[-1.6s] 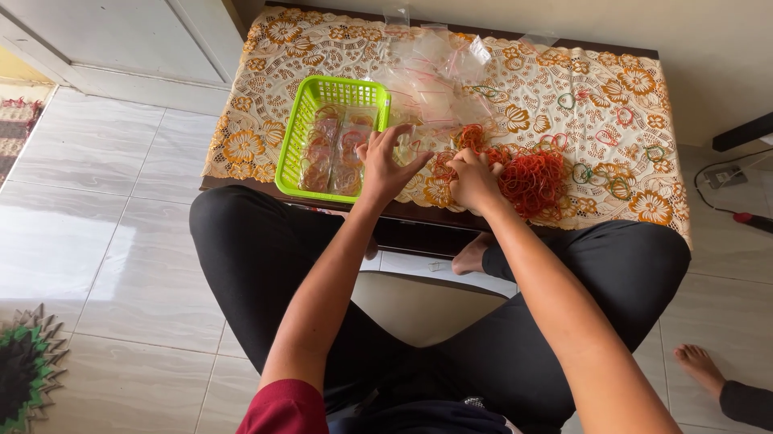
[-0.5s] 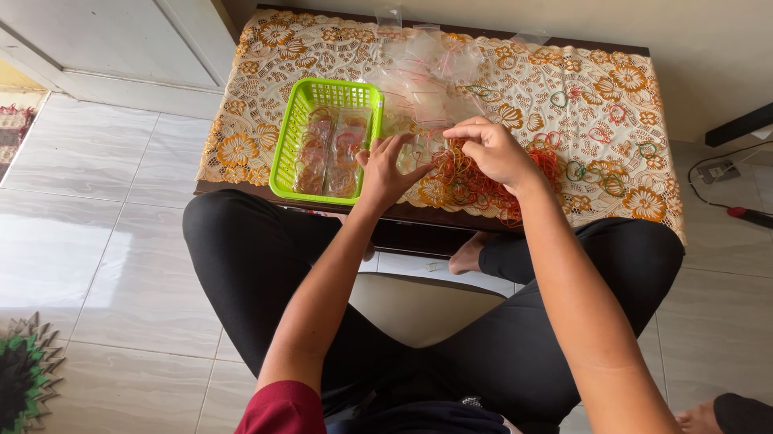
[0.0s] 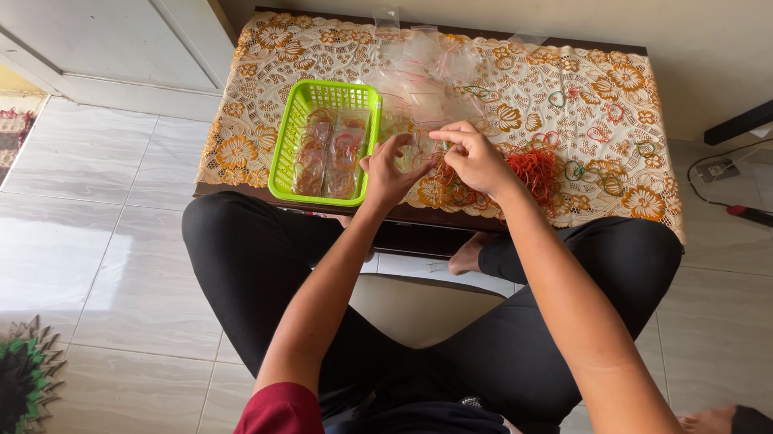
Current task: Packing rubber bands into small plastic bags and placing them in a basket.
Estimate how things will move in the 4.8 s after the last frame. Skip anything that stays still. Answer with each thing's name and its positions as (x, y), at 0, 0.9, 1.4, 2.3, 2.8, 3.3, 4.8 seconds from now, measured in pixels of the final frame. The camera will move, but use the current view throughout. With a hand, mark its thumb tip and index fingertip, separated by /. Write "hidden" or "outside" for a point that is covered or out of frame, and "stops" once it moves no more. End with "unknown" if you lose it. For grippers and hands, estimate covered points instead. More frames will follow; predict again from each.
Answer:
small clear zip bag: (414, 154) (415, 156) (414, 155) (405, 155) (407, 164) (411, 173) (421, 178)
orange rubber band: hidden hidden hidden hidden (458, 159) (462, 164) (428, 167)
left hand: (435, 164)/(411, 138) (434, 168)/(412, 141) (434, 168)/(410, 141) (428, 163)/(402, 137) (428, 174)/(405, 145) (426, 191)/(410, 156) (437, 190)/(427, 160)
right hand: (451, 159)/(428, 138) (448, 162)/(430, 138) (444, 163)/(427, 144) (455, 180)/(451, 179) (461, 158)/(460, 156) (467, 161)/(464, 158) (433, 164)/(431, 164)

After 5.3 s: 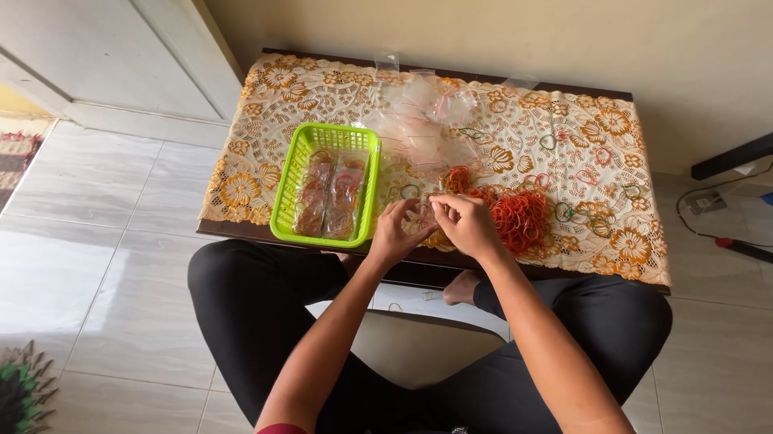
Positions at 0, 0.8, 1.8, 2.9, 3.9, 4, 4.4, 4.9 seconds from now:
orange rubber band: hidden hidden (459, 198) (432, 206) hidden hidden hidden hidden
right hand: (435, 204)/(430, 202) (453, 220)/(456, 219) (463, 193)/(462, 193) (435, 205)/(436, 201) (460, 216)/(462, 209) stops

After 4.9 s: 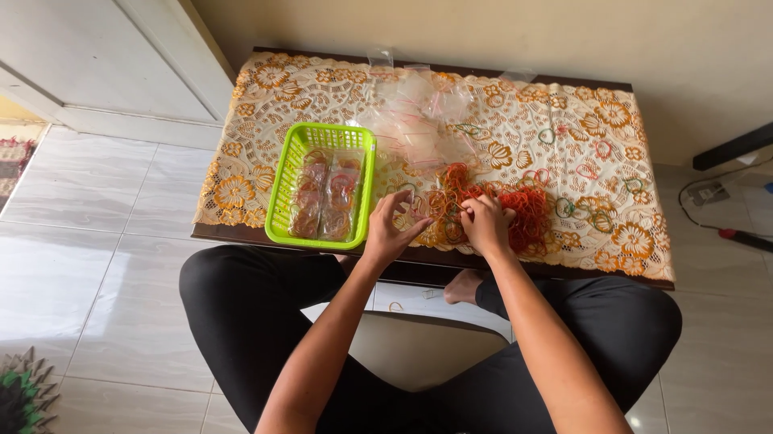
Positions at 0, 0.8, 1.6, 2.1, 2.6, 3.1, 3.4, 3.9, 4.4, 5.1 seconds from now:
orange rubber band: (460, 211) (456, 204) (448, 199) (436, 215) (437, 216) (432, 210) hidden hidden hidden hidden
yellow-orange rubber band: hidden hidden hidden hidden hidden hidden hidden hidden (441, 227) (448, 204)
left hand: (431, 221)/(410, 192) (430, 226)/(412, 196) (431, 229)/(413, 198) (434, 233)/(419, 201) (436, 236)/(423, 203) (438, 234)/(424, 204) (435, 226)/(416, 197) stops
right hand: (464, 214)/(464, 208) (461, 203)/(459, 203) (449, 197)/(450, 192) (442, 214)/(443, 210) (440, 217)/(441, 215) (440, 201)/(439, 205) (458, 183)/(455, 191) (448, 228)/(445, 218) (443, 233)/(443, 229) (452, 199)/(452, 196)

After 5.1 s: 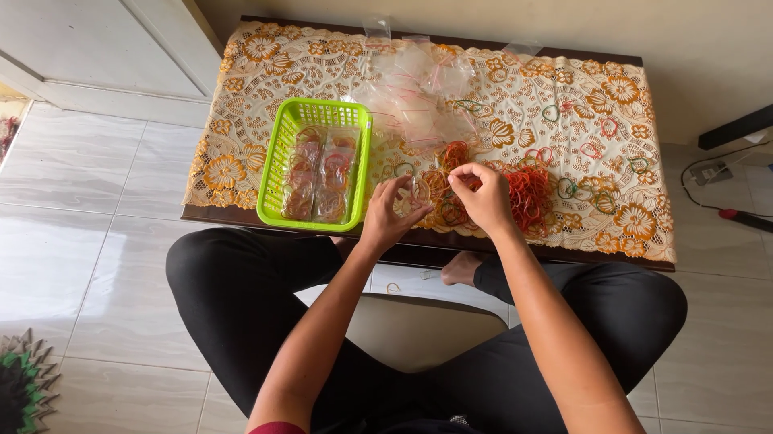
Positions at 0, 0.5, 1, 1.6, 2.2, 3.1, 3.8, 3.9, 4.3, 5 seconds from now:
small clear zip bag: (412, 197) (413, 198) (418, 198) (421, 205) (421, 204) (426, 207) (435, 207) (436, 208) (440, 214) (432, 204)
yellow-orange rubber band: (447, 184) (436, 189) (425, 193) (428, 199) hidden hidden hidden hidden hidden hidden
left hand: (429, 211)/(409, 178) (432, 212)/(411, 179) (433, 212)/(416, 180) (438, 215)/(427, 184) (436, 216)/(426, 185) (422, 196)/(427, 191) (429, 197)/(431, 198) (433, 199)/(437, 200) (442, 210)/(442, 213) (423, 188)/(429, 188)
right hand: (451, 179)/(451, 176) (440, 184)/(441, 182) (432, 192)/(432, 186) (431, 196)/(434, 192) (428, 197)/(432, 191) (435, 194)/(430, 193) (436, 205)/(444, 189) (433, 207)/(440, 189) (429, 219)/(432, 202) (434, 193)/(434, 182)

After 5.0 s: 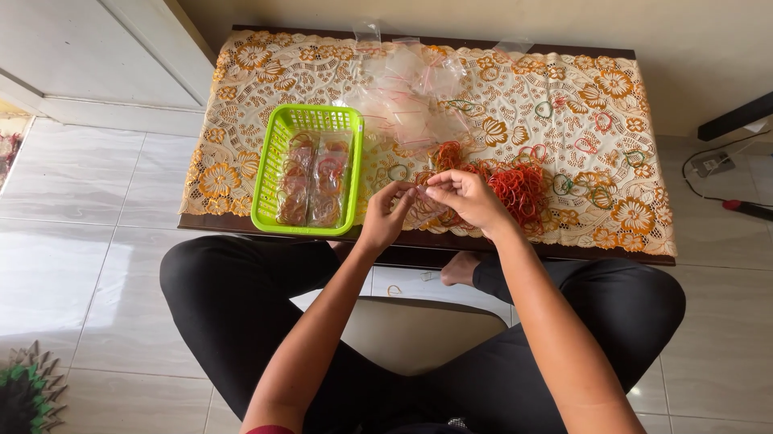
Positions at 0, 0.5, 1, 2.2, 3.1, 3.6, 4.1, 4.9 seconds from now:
left hand: (416, 189)/(422, 189) (420, 190)/(426, 188) (436, 202)/(437, 204) (418, 190)/(422, 187) (433, 200)/(437, 197) (423, 195)/(428, 194) (419, 190)/(425, 187) (419, 187)/(416, 184)
right hand: (427, 194)/(427, 183) (425, 204)/(426, 201) (423, 216)/(427, 210) (429, 200)/(429, 195) (432, 214)/(437, 210) (425, 199)/(431, 196) (437, 176)/(434, 190) (428, 188)/(427, 188)

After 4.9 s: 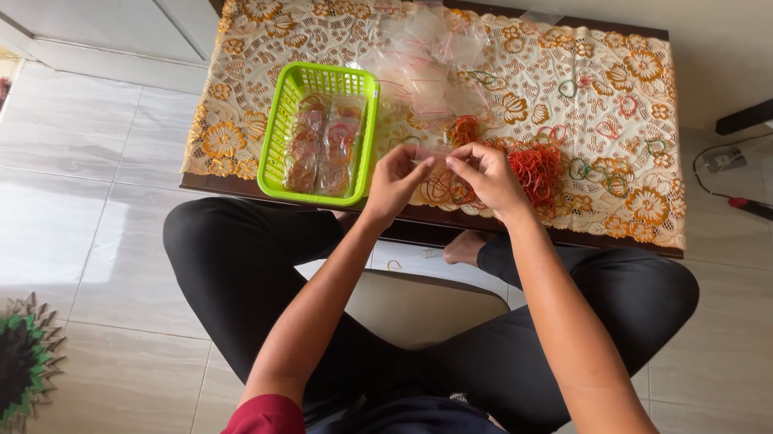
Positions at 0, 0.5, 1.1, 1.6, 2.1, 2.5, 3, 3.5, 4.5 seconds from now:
left hand: (437, 159)/(433, 155) (443, 159)/(440, 163) (439, 163)/(438, 163) (430, 160)/(429, 158) (435, 165)/(435, 165) (433, 161)/(432, 163) (414, 146)/(413, 148) (426, 156)/(427, 157) (431, 167)/(434, 167)
right hand: (446, 160)/(444, 161) (439, 162)/(440, 159) (436, 165)/(438, 165) (444, 161)/(444, 162) (436, 171)/(438, 167) (435, 167)/(437, 167) (445, 159)/(445, 161) (423, 165)/(420, 156) (439, 163)/(436, 170)

